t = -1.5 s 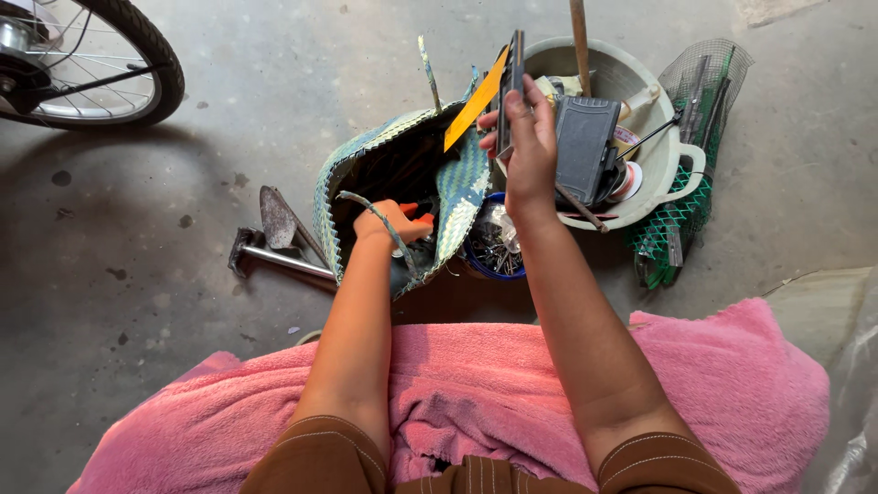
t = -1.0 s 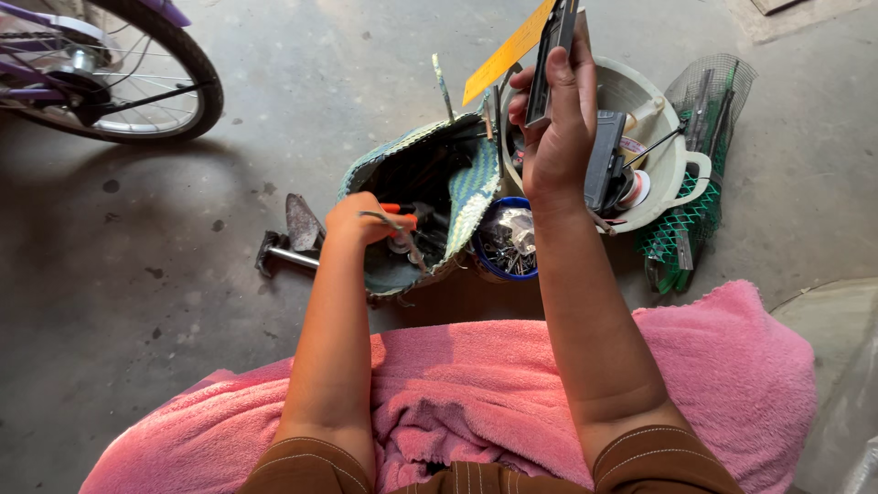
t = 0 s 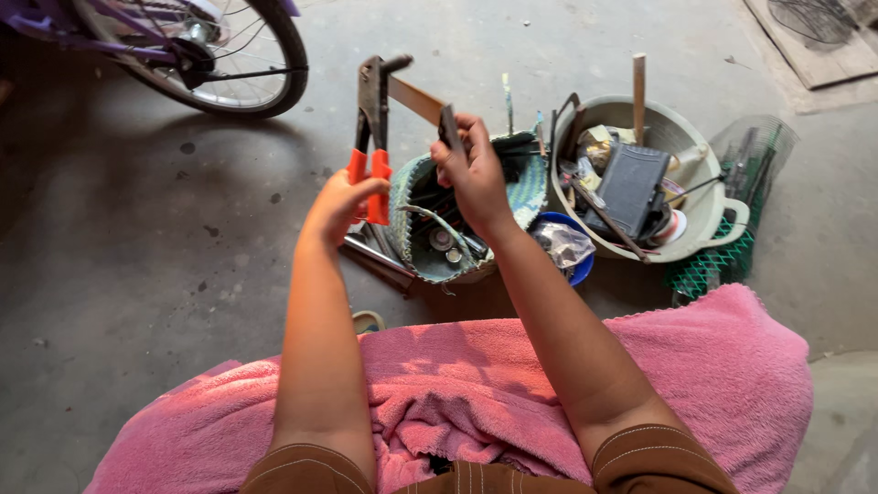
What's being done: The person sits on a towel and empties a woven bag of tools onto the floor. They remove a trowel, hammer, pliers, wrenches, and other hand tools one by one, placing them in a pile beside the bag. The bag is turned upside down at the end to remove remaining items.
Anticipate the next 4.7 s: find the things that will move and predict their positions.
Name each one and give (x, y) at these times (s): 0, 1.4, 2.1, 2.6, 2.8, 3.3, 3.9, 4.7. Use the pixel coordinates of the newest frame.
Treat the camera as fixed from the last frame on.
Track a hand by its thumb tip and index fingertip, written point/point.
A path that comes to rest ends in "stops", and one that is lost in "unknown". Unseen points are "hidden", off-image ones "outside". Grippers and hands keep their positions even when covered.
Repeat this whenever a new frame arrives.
blue-green woven bag: (460, 213) (460, 213) (473, 212) (463, 224) (466, 225) (461, 217) (454, 226) (453, 230)
yellow try square: (429, 107) (368, 235) (372, 212) stops
red-handled rivet gun: (372, 144) (319, 239) (352, 230) (339, 217) (342, 227) stops
left hand: (384, 184)/(384, 178) (343, 258)/(321, 268) (374, 244)/(357, 256) (364, 213)/(318, 215) (394, 169)/(384, 155) (455, 204)/(463, 197) (425, 231)/(437, 219) (412, 231)/(416, 226)
right hand: (437, 146)/(445, 125) (379, 281)/(364, 264) (427, 214)/(427, 195) (462, 254)/(476, 240) (467, 274)/(482, 253) (468, 285)/(479, 262) (460, 269)/(449, 245) (454, 256)/(458, 242)

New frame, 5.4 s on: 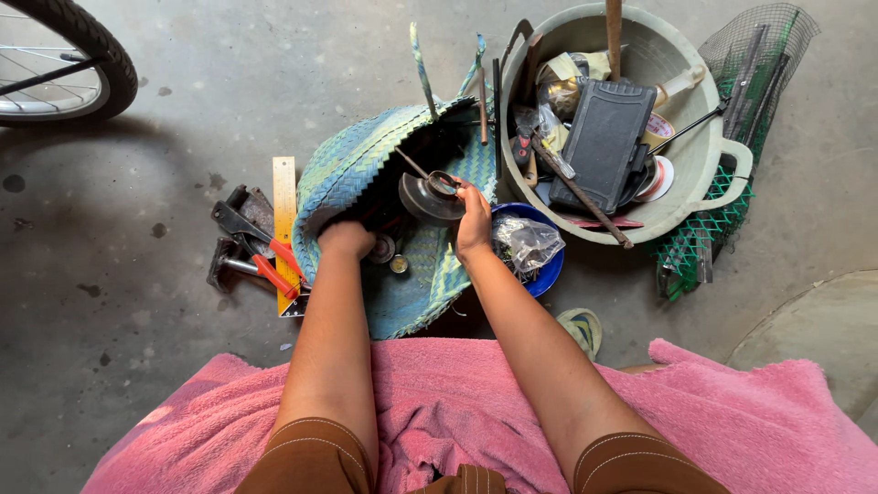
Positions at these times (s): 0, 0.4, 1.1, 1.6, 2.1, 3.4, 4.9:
black discs with ring tool: (432, 196) (437, 195) (439, 196) (449, 198) (476, 192) (516, 150) (303, 221)
bunch of long metal wrenches: hidden hidden hidden hidden hidden (478, 233) (186, 298)
left hand: (371, 236)/(357, 227) (374, 227)/(361, 204) (392, 228)/(365, 210) (403, 222)/(380, 200) (404, 224)/(391, 196) (444, 239)/(425, 234) (263, 267)/(267, 281)
right hand: (464, 190)/(449, 180) (468, 189)/(452, 176) (470, 190)/(452, 177) (480, 192)/(460, 178) (507, 196)/(490, 180) (540, 170)/(527, 162) (332, 225)/(323, 210)

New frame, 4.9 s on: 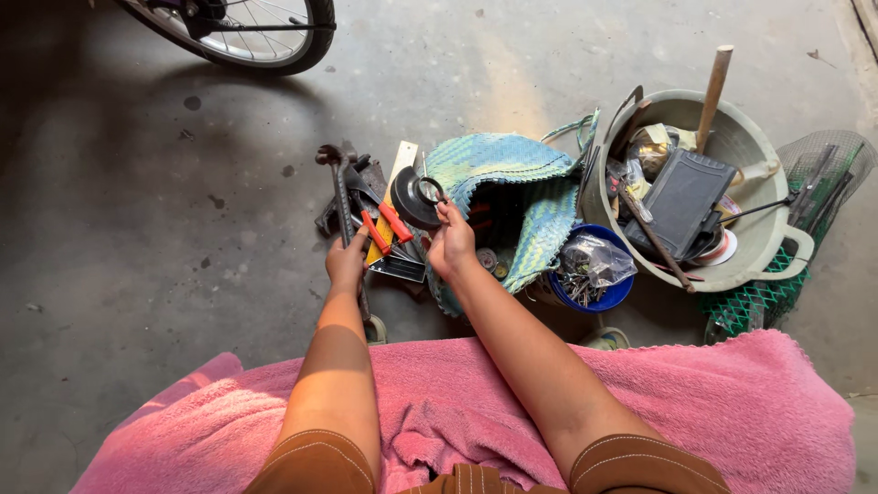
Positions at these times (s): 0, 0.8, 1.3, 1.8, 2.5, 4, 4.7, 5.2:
black discs with ring tool: (418, 198) (441, 215) (437, 214) (432, 218) (379, 224) (370, 171) stops
bunch of long metal wrenches: (344, 220) (392, 194) stops
left hand: (365, 228)/(361, 242) (404, 217)/(400, 221) (399, 220)/(389, 220) (409, 216)/(415, 213) (361, 229)/(366, 221) (481, 234)/(501, 212) (439, 216)/(449, 173) (432, 212)/(448, 174)
right hand: (442, 208)/(437, 193) (462, 219)/(455, 210) (457, 220)/(451, 210) (444, 224)/(443, 213) (409, 243)/(404, 221) (510, 235)/(512, 224) (504, 225)/(502, 217) (476, 233)/(476, 196)

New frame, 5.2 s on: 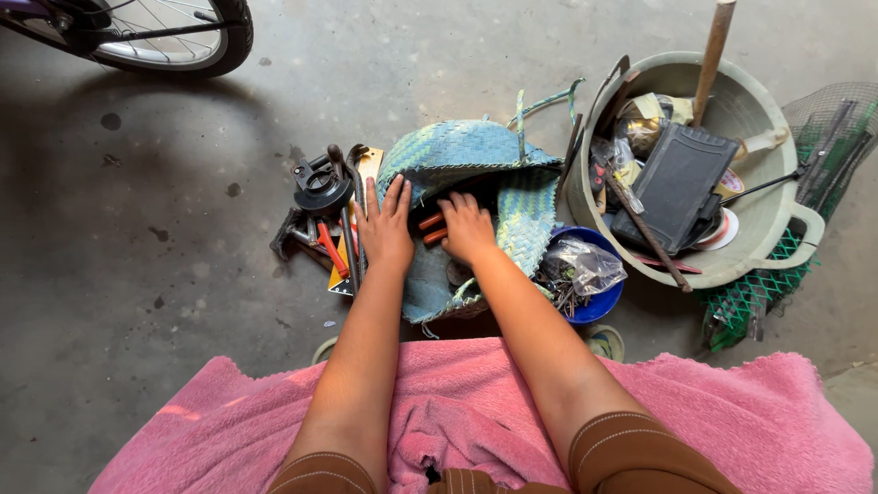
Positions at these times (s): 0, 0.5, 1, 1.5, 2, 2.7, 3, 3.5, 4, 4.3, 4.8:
orange-handled tin snips: (442, 226) (442, 226) (445, 232) (446, 238) (449, 245) (449, 227) (473, 201) (479, 228) (516, 259) (611, 328) (609, 289)
long dark metal pincers: hidden hidden hidden hidden hidden hidden hidden hidden (479, 251) (519, 256) hidden
rusty flat chisel: hidden hidden (447, 226) (444, 225) (439, 230) (473, 211) (495, 200) (506, 209) (555, 230) (667, 258) (687, 232)
left hand: (395, 225)/(406, 183) (402, 232)/(409, 183) (406, 229)/(408, 184) (407, 231)/(410, 186) (405, 231)/(410, 188) (404, 223)/(409, 191) (423, 205)/(427, 182) (437, 205)/(450, 183) (459, 194)/(476, 169) (488, 173)/(481, 134) (580, 286)/(562, 207)
right hand: (447, 239)/(442, 200) (465, 214)/(464, 195) (454, 246)/(457, 216) (449, 228)/(444, 216) (457, 243)/(443, 220) (452, 225)/(455, 214) (456, 201)/(478, 202) (469, 210)/(488, 215) (531, 197)/(522, 194) (630, 230)/(626, 202) (623, 215)/(603, 191)

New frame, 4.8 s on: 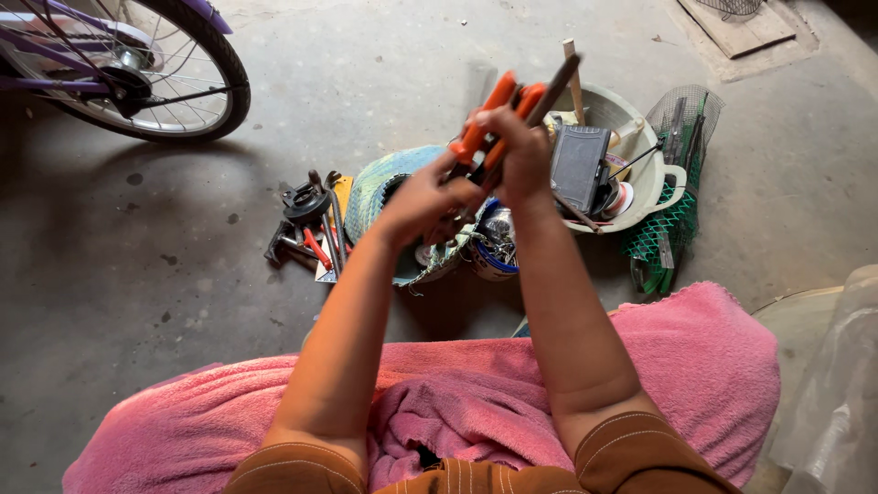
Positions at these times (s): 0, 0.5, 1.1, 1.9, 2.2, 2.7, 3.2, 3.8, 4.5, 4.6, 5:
orange-handled tin snips: (480, 148) (445, 171) (385, 159) (325, 136) (362, 109) (331, 152) (315, 223) (322, 216) (278, 270) (294, 282) (307, 276)
long dark metal pincers: hidden hidden (387, 155) (349, 153) (332, 152) (281, 226) (297, 290) (280, 276) (295, 281) stops
rusty flat chisel: (528, 123) (472, 150) (473, 133) (453, 142) (446, 145) (401, 189) (380, 266) (379, 266) (350, 263) (349, 240) (342, 225)
left hand: (482, 188)/(470, 155) (472, 206)/(471, 189) (407, 151)/(411, 154) (315, 109)/(337, 121) (317, 105)/(336, 108) (257, 191)/(268, 209) (299, 265)/(284, 278) (307, 246)/(295, 259) (298, 270)/(264, 269) (306, 284)/(282, 279) (317, 276)/(309, 274)
right hand: (486, 115)/(477, 111) (444, 134)/(455, 122) (459, 97)/(449, 92) (385, 194)/(406, 173) (415, 152)/(416, 163) (370, 195)/(385, 207) (341, 246)/(352, 265) (346, 243)/(351, 261) (334, 230)/(334, 240) (347, 217)/(343, 224) (366, 209)/(349, 223)

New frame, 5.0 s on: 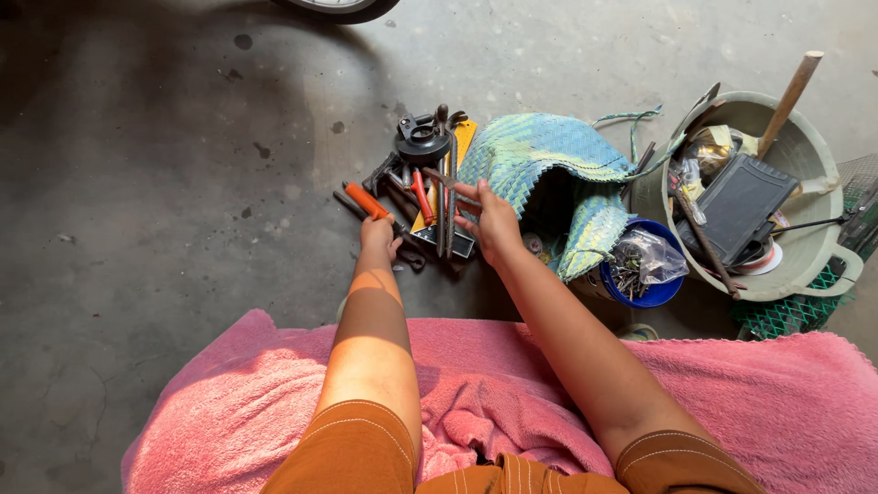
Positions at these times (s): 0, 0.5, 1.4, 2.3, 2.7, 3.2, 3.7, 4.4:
blue-green woven bag: (546, 189) (546, 189) (541, 198) (559, 204) (560, 198) (557, 195) (546, 195) (545, 194)
rusty flat chisel: (450, 187) (433, 216) (415, 206) stops
left hand: (392, 217)/(383, 211) (389, 225)/(386, 224) (544, 194)/(549, 185) (517, 152)/(514, 138) (505, 146)/(506, 138) (498, 152)/(502, 145) (477, 164)/(485, 154) (477, 168)/(488, 158)
right hand: (484, 180)/(458, 186) (449, 221)/(441, 222) (552, 203)/(555, 212) (531, 217)/(536, 211) (538, 196)/(546, 196) (494, 225)/(514, 190) (503, 226)/(496, 219) (513, 232)/(513, 213)

